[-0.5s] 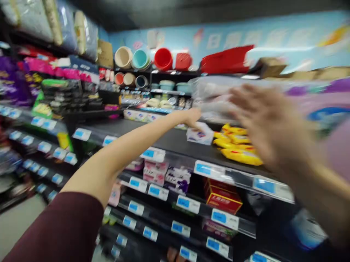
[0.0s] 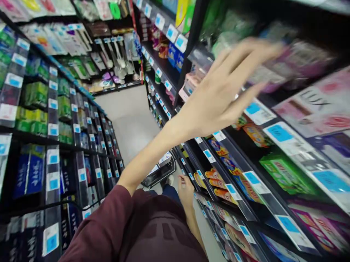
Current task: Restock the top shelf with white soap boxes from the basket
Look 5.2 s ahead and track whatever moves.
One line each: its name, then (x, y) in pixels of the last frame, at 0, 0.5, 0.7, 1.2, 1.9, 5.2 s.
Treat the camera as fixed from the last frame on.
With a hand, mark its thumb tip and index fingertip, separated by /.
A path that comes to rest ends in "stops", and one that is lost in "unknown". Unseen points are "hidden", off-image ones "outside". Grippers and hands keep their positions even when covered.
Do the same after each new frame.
green and white soap box: hidden (156, 153) (156, 153) (151, 165) (143, 193) (233, 139)
left hand: (219, 100)/(205, 130) (144, 219)/(149, 216) (145, 214)/(149, 213) (149, 182)/(145, 181) (146, 190)/(144, 193) (233, 144)/(232, 126)
right hand: (180, 180)/(178, 177) (159, 161)/(164, 157) (155, 158)/(162, 154) (153, 169)/(156, 165) (162, 151)/(160, 147) unknown

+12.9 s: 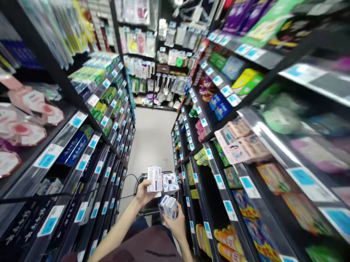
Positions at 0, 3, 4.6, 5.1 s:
left hand: (153, 181)/(162, 173) outside unknown

